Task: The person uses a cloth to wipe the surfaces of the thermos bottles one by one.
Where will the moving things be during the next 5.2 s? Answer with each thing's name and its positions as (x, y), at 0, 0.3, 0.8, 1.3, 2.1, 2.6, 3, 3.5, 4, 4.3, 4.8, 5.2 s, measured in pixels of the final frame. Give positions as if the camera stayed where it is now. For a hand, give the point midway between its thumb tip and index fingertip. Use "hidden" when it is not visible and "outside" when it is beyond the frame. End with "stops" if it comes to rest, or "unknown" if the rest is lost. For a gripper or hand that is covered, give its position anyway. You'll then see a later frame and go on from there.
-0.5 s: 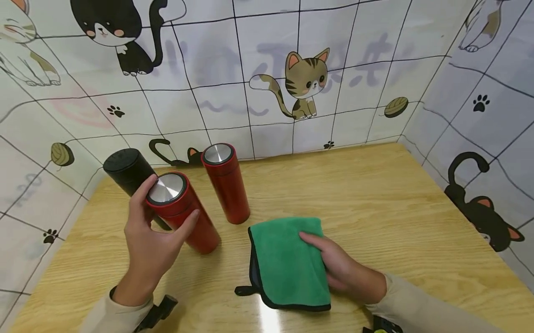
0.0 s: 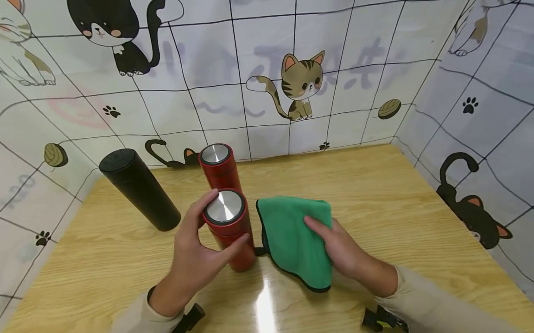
red thermos bottle: (233, 232) (251, 235) (268, 231) (271, 231) (270, 231) (271, 231) (271, 232) stops
green cloth with black trim: (295, 240) (297, 228) (298, 213) (303, 218) (305, 223) (307, 227) (306, 226) (307, 228) stops
left hand: (233, 213) (254, 216) (272, 216) (278, 217) (277, 215) (277, 216) stops

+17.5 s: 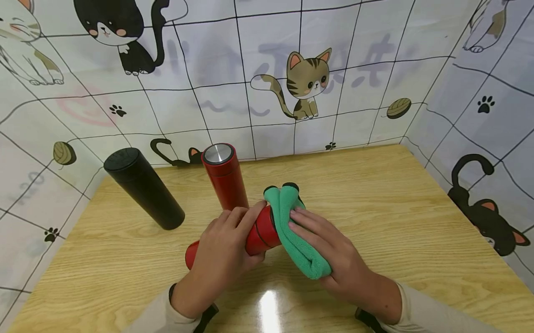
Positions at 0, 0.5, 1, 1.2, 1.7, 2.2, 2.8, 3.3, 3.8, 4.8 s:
red thermos bottle: (236, 240) (239, 240) (239, 239) (239, 239) (252, 242) (242, 240) (249, 236) (242, 237) (241, 239) (179, 208)
green cloth with black trim: (294, 231) (288, 228) (293, 229) (292, 228) (306, 235) (297, 260) (296, 274) (294, 275) (293, 275) (286, 276)
left hand: (267, 228) (267, 228) (265, 226) (267, 228) (271, 230) (257, 227) (256, 221) (251, 224) (250, 227) (185, 196)
right hand: (298, 239) (294, 239) (300, 233) (298, 233) (305, 222) (293, 233) (293, 250) (291, 253) stops

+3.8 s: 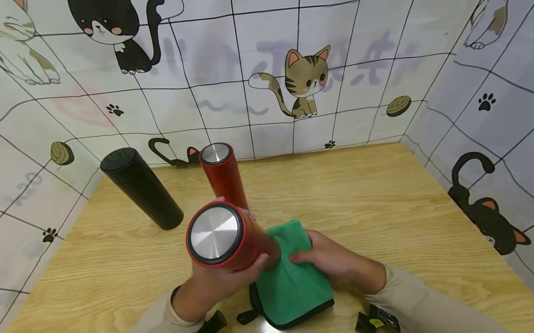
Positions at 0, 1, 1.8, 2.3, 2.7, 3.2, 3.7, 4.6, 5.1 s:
red thermos bottle: (237, 240) (176, 209) (183, 188) stops
red thermos bottle: (224, 180) (224, 180) (224, 180) (224, 180) (224, 180) (224, 180) (224, 180) (228, 176) (234, 175)
left hand: (246, 228) (182, 196) (188, 170) (188, 172) (182, 200) (220, 200) (221, 192) (223, 170) (231, 167)

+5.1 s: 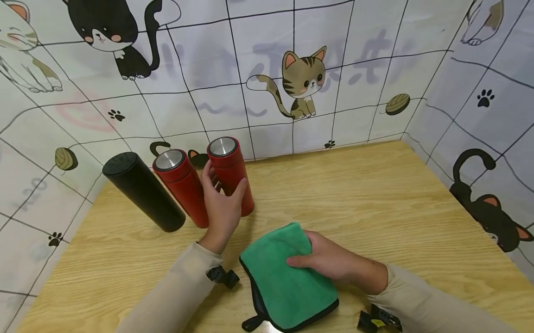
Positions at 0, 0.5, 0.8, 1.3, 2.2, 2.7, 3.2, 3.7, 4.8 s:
red thermos bottle: (231, 177) (233, 182) (244, 195) (255, 210) (282, 225) (282, 227) (281, 232) stops
green cloth with black trim: (287, 276) (291, 251) (299, 241) (307, 224) (318, 210) (315, 213) (315, 217) stops
left hand: (231, 168) (234, 178) (245, 192) (256, 206) (284, 219) (284, 220) (290, 221) (290, 225) (290, 226)
right hand: (286, 252) (297, 228) (303, 217) (314, 203) (318, 209) (307, 214) (311, 214) stops

